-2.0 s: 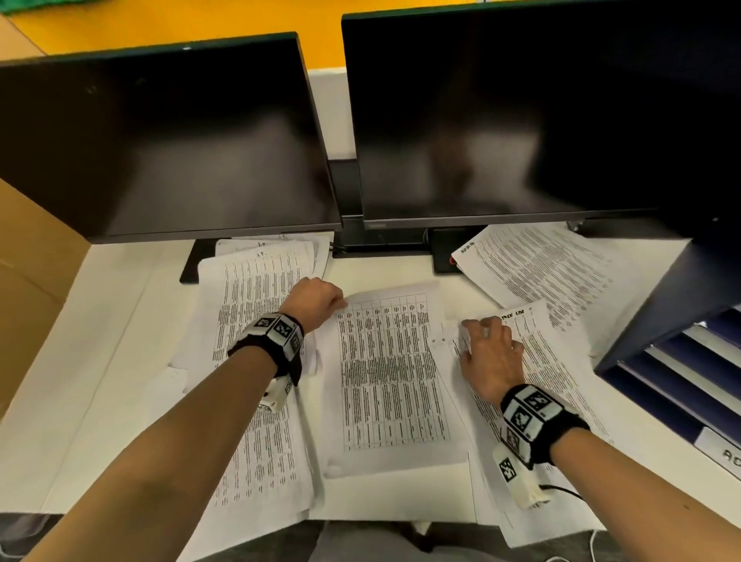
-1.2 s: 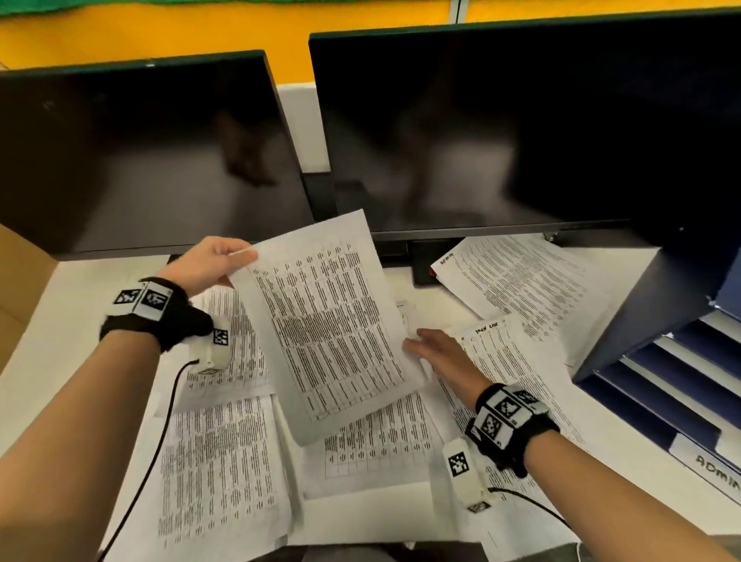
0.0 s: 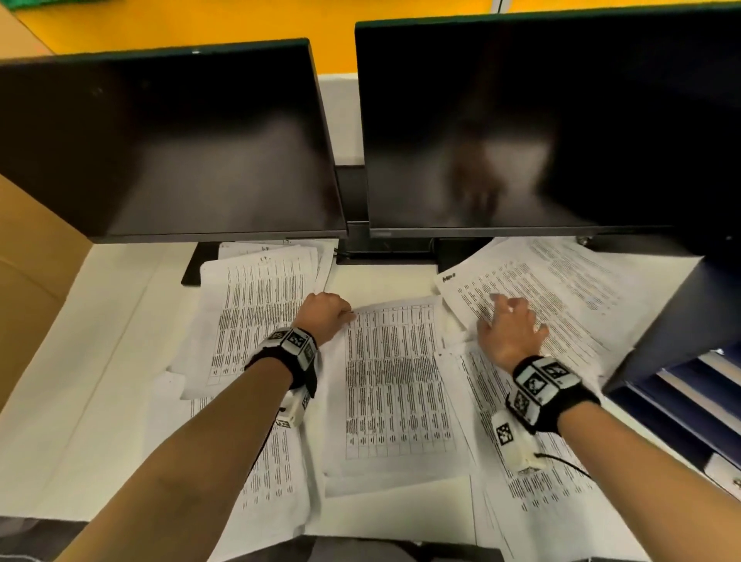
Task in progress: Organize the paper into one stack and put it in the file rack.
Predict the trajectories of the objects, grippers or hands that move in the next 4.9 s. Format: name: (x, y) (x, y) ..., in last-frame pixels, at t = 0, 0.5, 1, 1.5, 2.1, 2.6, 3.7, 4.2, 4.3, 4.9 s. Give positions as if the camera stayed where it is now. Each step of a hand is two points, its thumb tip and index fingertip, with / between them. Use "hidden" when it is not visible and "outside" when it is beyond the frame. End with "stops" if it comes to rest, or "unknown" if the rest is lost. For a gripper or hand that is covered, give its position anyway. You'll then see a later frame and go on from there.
printed sheet marked Admin: (394, 385) (386, 368) (379, 373) (368, 328) (539, 314) (528, 304) (528, 304) (528, 304) (528, 304) hidden
printed sheet marked Task List: hidden hidden hidden (401, 443) (391, 390) (377, 367) (385, 431) (401, 440) (396, 434) hidden
Task List paper stack: (527, 446) (527, 446) (527, 446) (527, 446) (527, 446) (556, 453) (421, 437) (419, 442) (408, 438) (338, 389)
left hand: (355, 309)/(345, 320) (338, 289)/(341, 295) (331, 296)/(342, 305) (303, 254)/(321, 260) (345, 318)/(343, 316) (328, 294)/(331, 298) (396, 358)/(408, 300) (394, 365)/(388, 344) (389, 360)/(384, 344) (331, 310)/(323, 288)
right hand: (479, 320)/(491, 296) (508, 350)/(510, 316) (416, 326)/(435, 310) (417, 347)/(418, 350) (608, 318)/(617, 324) (495, 418)/(497, 408) (437, 372)/(432, 334) (459, 366)/(467, 345) (458, 370)/(467, 341) (452, 355)/(446, 322)

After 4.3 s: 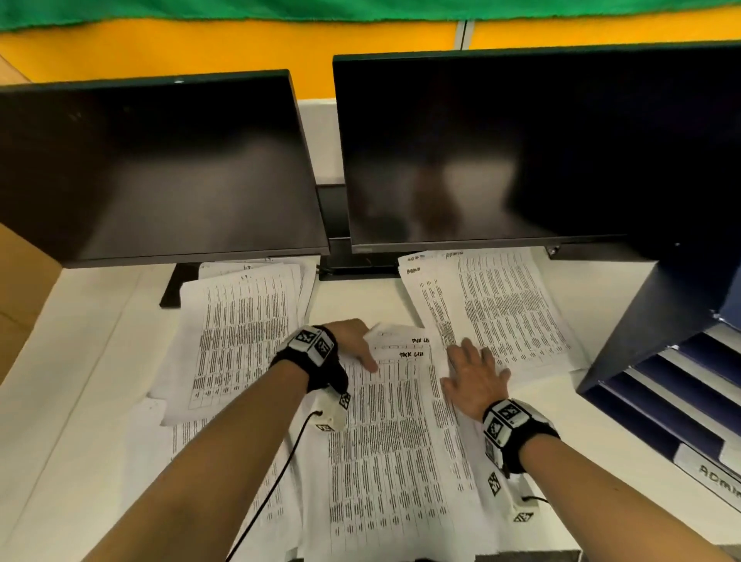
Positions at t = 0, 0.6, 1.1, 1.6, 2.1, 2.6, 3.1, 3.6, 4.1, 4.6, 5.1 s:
Task List paper stack: (399, 446) (331, 404) (373, 385) (396, 310) (342, 284) (345, 291) (331, 279) (370, 303) outside outside outside
left hand: (376, 373)/(370, 357) (317, 326)/(308, 305) (347, 282)/(352, 259) (330, 276)/(324, 237) (322, 267)/(296, 249) (314, 265)/(306, 253) (311, 275)/(301, 263) (343, 275)/(344, 263) (421, 375)/(421, 374) (595, 405)/(587, 448) outside
right hand: (442, 379)/(449, 350) (436, 364)/(428, 332) (422, 334)/(411, 320) (433, 289)/(439, 279) (390, 266)/(404, 255) (422, 237)/(414, 200) (415, 259)/(422, 230) (448, 281)/(449, 268) (647, 469)/(627, 461) outside outside

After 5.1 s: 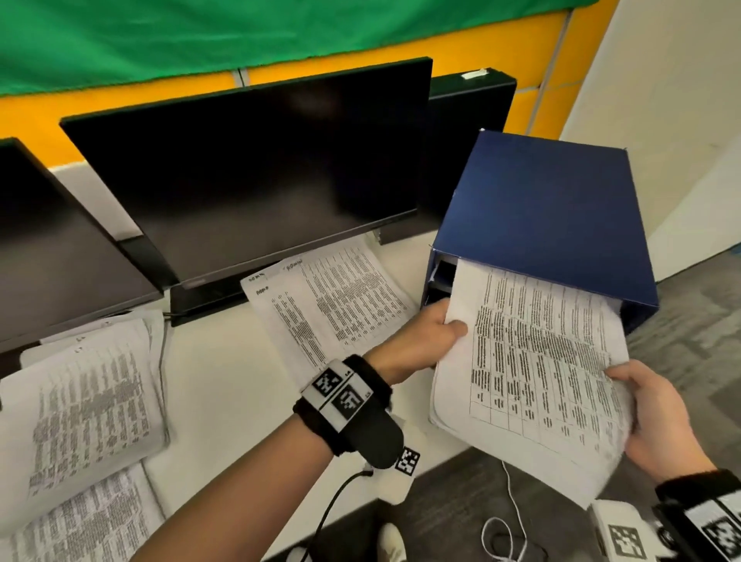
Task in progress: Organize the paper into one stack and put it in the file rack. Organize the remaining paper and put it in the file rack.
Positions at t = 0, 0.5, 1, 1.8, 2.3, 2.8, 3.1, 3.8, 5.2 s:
Task List paper stack: (535, 365) (505, 398) (521, 404) (347, 351) (461, 381) (524, 353) (527, 303) (510, 282) hidden
Admin paper stack: (332, 305) (332, 305) (332, 305) (332, 305) (332, 305) (332, 305) (332, 305) (332, 305) (310, 341)
left hand: (463, 326)/(478, 311) (447, 387)/(453, 336) (462, 368)/(472, 322) (330, 355)/(328, 337) (410, 357)/(406, 329) (468, 312)/(463, 316) (457, 294)/(467, 309) (466, 275)/(477, 269) (279, 359)/(281, 355)
right hand: (602, 371)/(585, 362) (560, 392)/(545, 377) (580, 375)/(568, 362) (379, 353)/(386, 340) (521, 361)/(509, 352) (566, 379)/(547, 378) (562, 310)/(554, 315) (543, 292)/(546, 274) (359, 338)/(377, 321)

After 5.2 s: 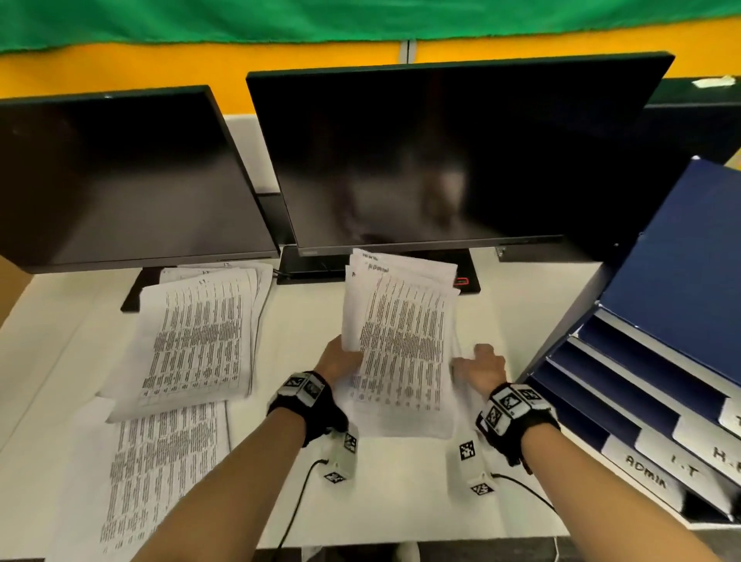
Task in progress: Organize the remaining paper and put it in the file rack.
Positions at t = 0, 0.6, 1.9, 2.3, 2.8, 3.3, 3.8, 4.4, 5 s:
Admin paper stack: (401, 345) (378, 287) (417, 322) (557, 499) (620, 546) (647, 489) hidden hidden hidden
left hand: (367, 354)/(369, 350) (337, 279)/(326, 268) (370, 336)/(368, 319) (461, 447)/(478, 428) (531, 508)/(538, 489) (534, 435)/(548, 428) (488, 390)/(485, 398) (254, 373)/(216, 346) (232, 357)/(233, 335)
right hand: (452, 360)/(475, 346) (430, 302)/(428, 280) (451, 351)/(455, 335) (565, 526)/(553, 502) outside (643, 533)/(605, 526) (603, 435)/(601, 424) (378, 393)/(375, 393) (339, 375)/(335, 376)

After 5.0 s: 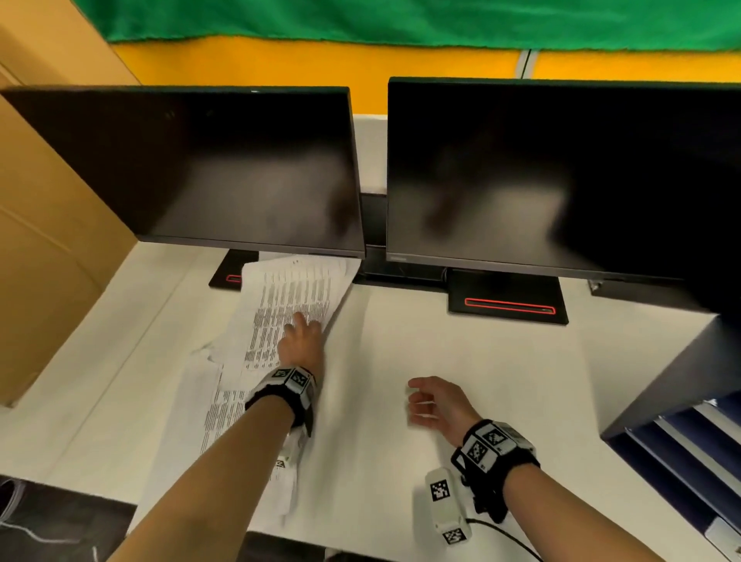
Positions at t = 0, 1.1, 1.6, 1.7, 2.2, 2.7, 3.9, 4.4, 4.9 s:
I.T. paper stack: (284, 313) (437, 400) (494, 313) (487, 309) (465, 333) (500, 387) outside outside hidden
left hand: (309, 349)/(311, 328) (368, 359)/(333, 345) (425, 305)/(420, 279) (428, 306)/(416, 281) (409, 318)/(404, 300) (428, 353)/(432, 333) (635, 469)/(644, 451) (657, 422)/(640, 435) (359, 389)/(334, 359)
right hand: (414, 387)/(410, 388) (490, 432)/(476, 408) (519, 335)/(519, 309) (511, 325)/(516, 296) (522, 327)/(522, 315) (549, 391)/(549, 365) outside outside (555, 466)/(546, 443)

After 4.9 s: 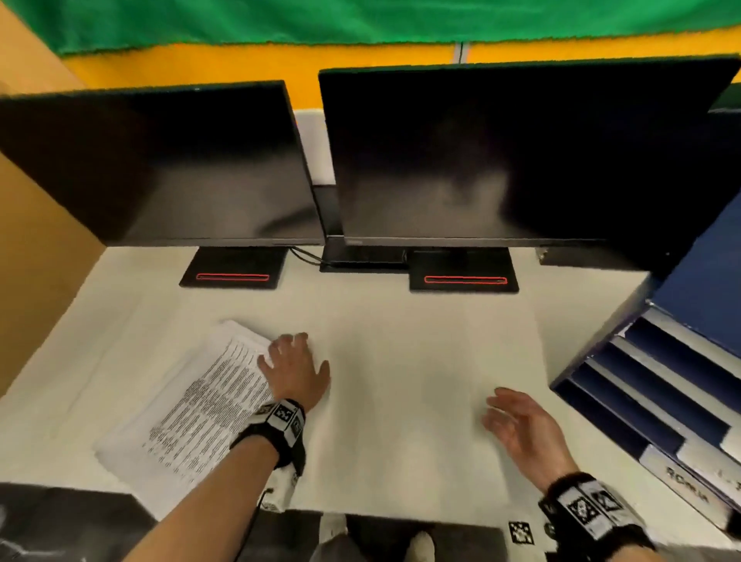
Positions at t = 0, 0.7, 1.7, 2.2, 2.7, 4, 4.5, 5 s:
H.R. paper stack: (203, 411) (190, 414) (413, 334) (437, 315) (400, 301) (693, 465) outside hidden
left hand: (327, 364)/(302, 340) (272, 397)/(286, 352) (360, 310)/(326, 301) (375, 309)/(373, 300) (371, 320)/(372, 306) (590, 369)/(595, 372) (638, 365)/(630, 378) (587, 391)/(584, 399)
right hand: (501, 410)/(493, 392) (394, 398)/(379, 387) (446, 347)/(448, 330) (445, 313)/(455, 296) (433, 332)/(451, 331) outside/(722, 542) outside unknown

